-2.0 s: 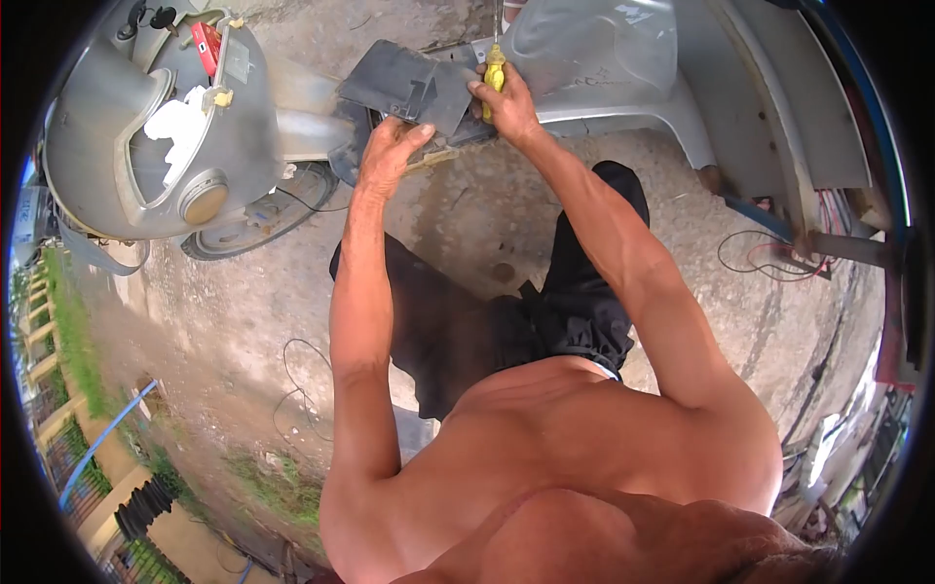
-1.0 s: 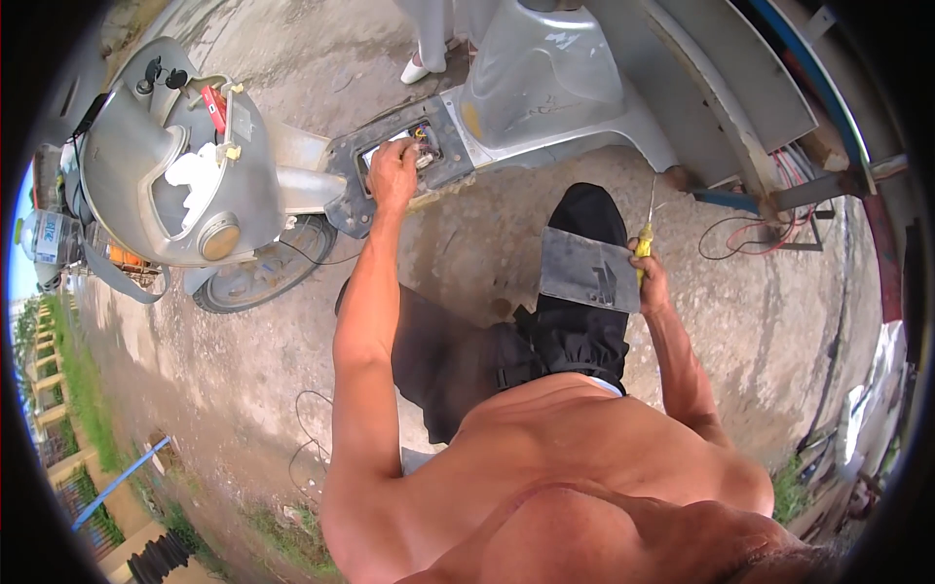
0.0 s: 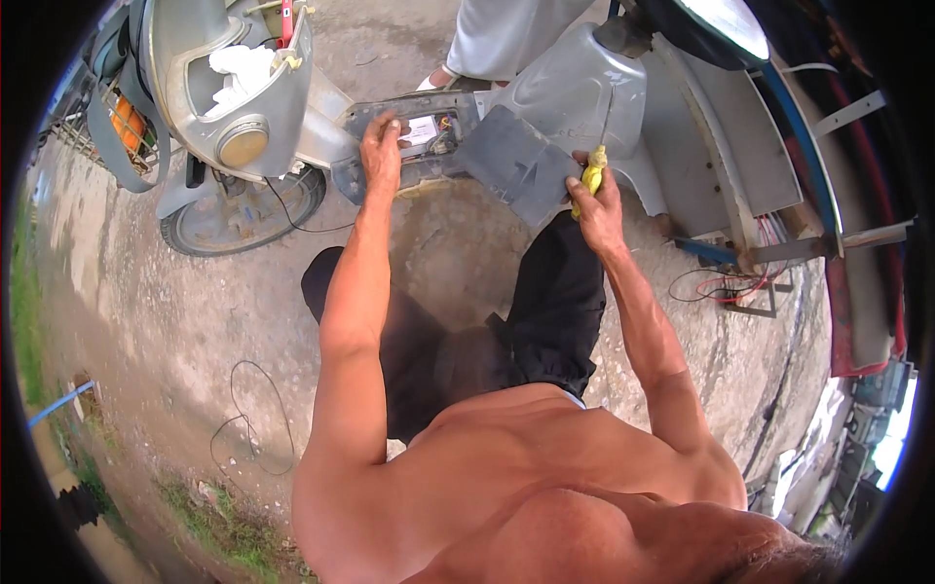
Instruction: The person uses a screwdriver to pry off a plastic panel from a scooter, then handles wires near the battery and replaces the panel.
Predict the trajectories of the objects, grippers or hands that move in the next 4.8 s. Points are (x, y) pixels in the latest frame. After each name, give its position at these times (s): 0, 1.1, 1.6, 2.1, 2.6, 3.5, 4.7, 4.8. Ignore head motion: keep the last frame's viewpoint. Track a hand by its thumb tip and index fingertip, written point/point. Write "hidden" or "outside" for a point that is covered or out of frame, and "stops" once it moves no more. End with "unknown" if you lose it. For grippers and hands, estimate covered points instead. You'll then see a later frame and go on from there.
yellow-handled screwdriver: (599, 155) (450, 88) (445, 101) (435, 145) (435, 145) (432, 141) hidden hidden
dark plastic battery cover: (517, 164) (421, 126) (420, 135) (419, 132) (421, 131) (417, 134) (422, 161) (419, 161)
left hand: (399, 124)/(399, 113) (395, 141)/(375, 120) (397, 150)/(386, 132) (400, 155)/(388, 142) (417, 166)/(392, 142) (410, 165)/(394, 142) (404, 114)/(401, 112) (406, 119)/(403, 117)
right hand: (566, 177)/(569, 155) (461, 112)/(461, 87) (459, 124)/(459, 104) (462, 156)/(464, 136) (457, 159)/(461, 140) (452, 153)/(456, 134) (446, 134)/(449, 120) (443, 133)/(447, 120)

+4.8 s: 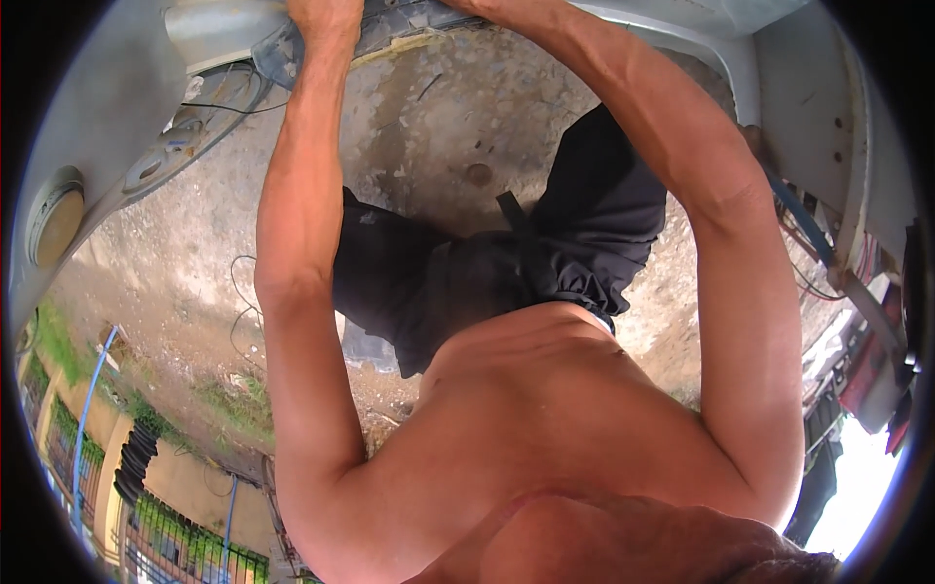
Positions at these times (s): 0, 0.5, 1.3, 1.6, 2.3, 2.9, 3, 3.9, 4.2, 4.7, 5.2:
dark plastic battery cover: (392, 4) (376, 6) outside outside outside outside outside outside stops
left hand: outside (451, 172)/(450, 164) (519, 158)/(521, 149) (522, 153)/(521, 145) (420, 86)/(415, 72) (384, 1)/outside (382, 1)/outside outside (273, 195)/(268, 187) (410, 307)/(407, 326) (402, 311)/(402, 323)

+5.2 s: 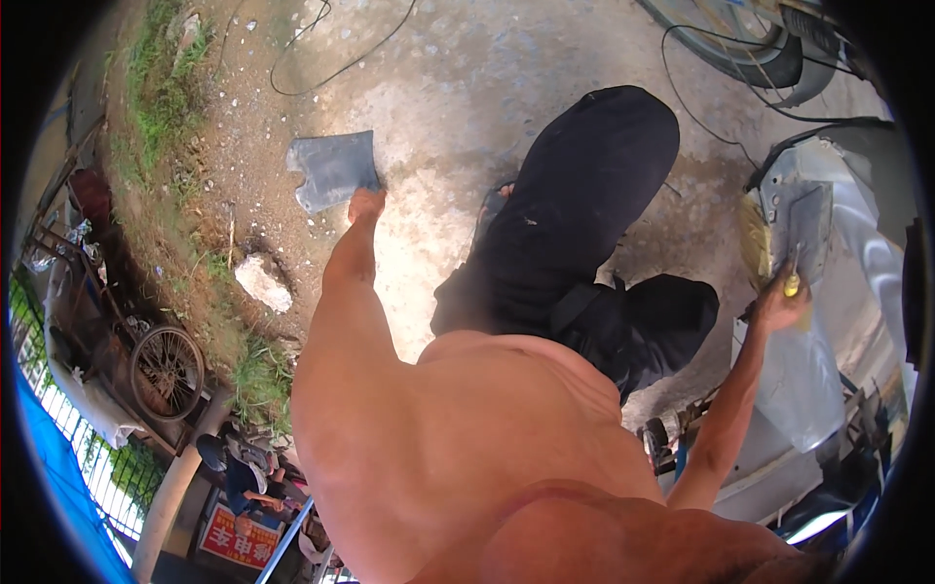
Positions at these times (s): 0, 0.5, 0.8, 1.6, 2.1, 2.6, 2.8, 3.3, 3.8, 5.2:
yellow-handled screwdriver: (793, 277) (789, 274) (784, 264) (785, 266) (782, 271) (772, 252) (779, 248) (798, 309) (802, 308) (771, 307)
gray rubber floor mat: (333, 169) (365, 145) (469, 108) (448, 135) (444, 127) (473, 102) (490, 81) (771, 199) (778, 190) (780, 198)
left hand: (384, 189)/(364, 193) (372, 165)/(377, 170) (389, 156)/(392, 166) (380, 106)/(375, 113) (419, 162)/(402, 170) (423, 112)/(412, 122) (461, 76)/(432, 89) (847, 281)/(844, 266) (778, 146)/(758, 136) (780, 146)/(763, 127)
right hand: (788, 262)/(800, 269) (785, 264)/(795, 275) (783, 256)/(792, 266) (782, 259)/(792, 268) (780, 261)/(787, 273) (776, 253)/(783, 266) (779, 249)/(785, 260) (803, 290)/(794, 266) (804, 290)/(803, 265) (764, 305)/(772, 304)

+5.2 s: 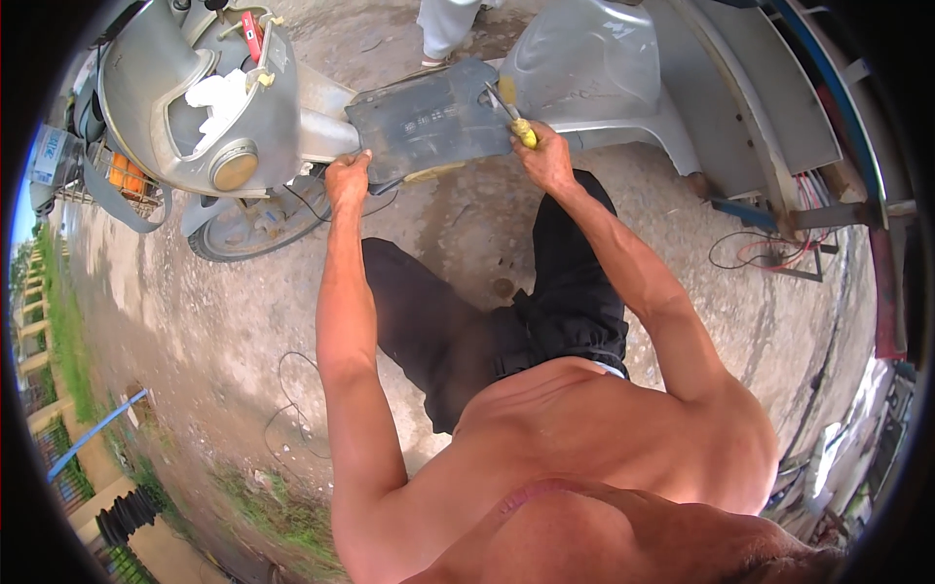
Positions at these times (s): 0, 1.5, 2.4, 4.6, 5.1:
yellow-handled screwdriver: (517, 124) (481, 91) (488, 81) (451, 123) (444, 118)
gray rubber floor mat: (431, 123) (394, 99) (412, 115) (412, 120) (414, 112)
left hand: (368, 151)/(364, 162) (370, 138)/(394, 152) (386, 145)/(412, 158) (399, 171)/(379, 155) (406, 134)/(406, 135)
right hand: (512, 137)/(516, 122) (470, 111)/(472, 93) (475, 106)/(478, 92) (461, 140)/(455, 119) (459, 138)/(455, 117)

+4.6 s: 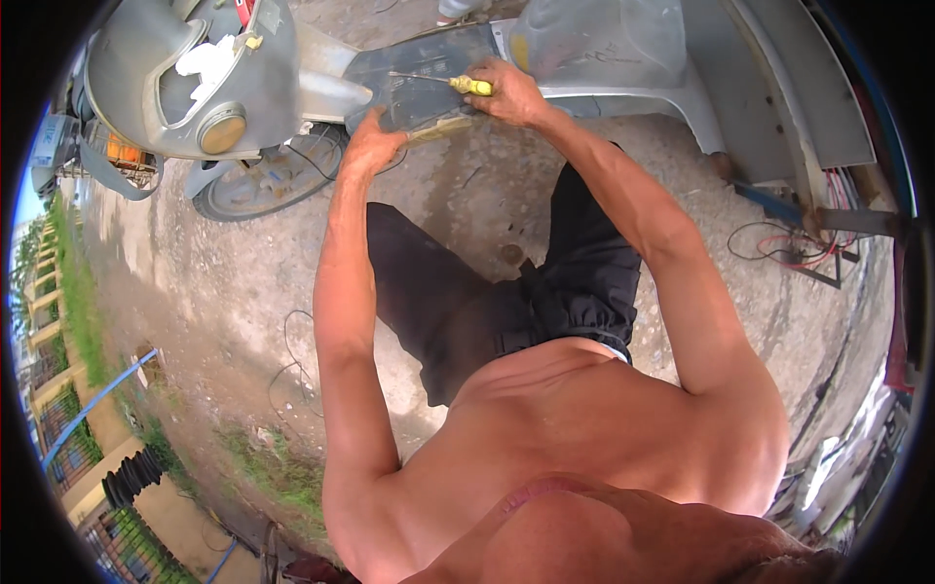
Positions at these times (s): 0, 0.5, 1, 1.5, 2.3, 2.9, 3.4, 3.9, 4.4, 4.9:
yellow-handled screwdriver: (457, 83) (451, 78) (435, 106) (419, 79) (418, 48) (429, 68) (433, 85) (429, 102) (418, 87) (419, 83)
gray rubber floor mat: (419, 80) (422, 72) (419, 72) (404, 71) (397, 74) (407, 65) stops
left hand: (402, 131)/(384, 115) (409, 93)/(410, 95) (401, 86)/(406, 87) (404, 93)/(411, 89) (384, 76)/(395, 75) (427, 91)/(426, 86) (427, 94)/(426, 90) (427, 92)/(430, 89) (428, 112)/(418, 104) (424, 105)/(424, 90)
right hand: (468, 101)/(463, 79) (466, 98)/(463, 77) (452, 107)/(450, 90) (436, 92)/(438, 76) (439, 81)/(451, 72) (438, 95)/(441, 74) (446, 106)/(450, 81) (452, 106)/(444, 88) (445, 96)/(445, 80) (444, 96)/(444, 79)

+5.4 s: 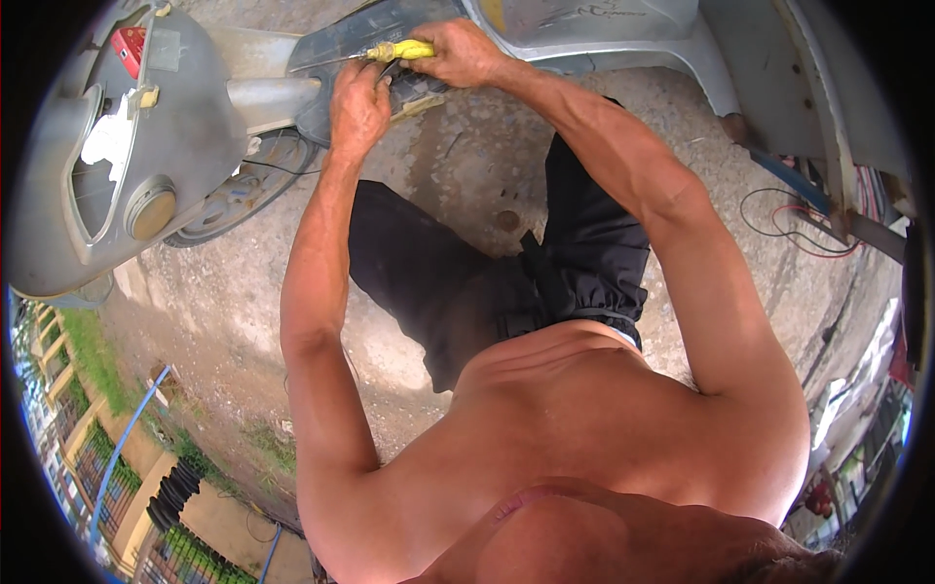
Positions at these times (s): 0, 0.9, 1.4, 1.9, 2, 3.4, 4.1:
yellow-handled screwdriver: (380, 53) (383, 40) (383, 33) (377, 30) (375, 32) (400, 23) (390, 47)
gray rubber floor mat: (365, 38) (363, 34) (364, 33) (362, 39) (360, 40) (374, 45) (372, 59)
left hand: (383, 79)/(384, 61) (380, 74)/(390, 52) (382, 69)/(384, 53) (380, 71)/(381, 57) (379, 71)/(381, 57) (381, 80)/(383, 66) (374, 111)/(373, 104)

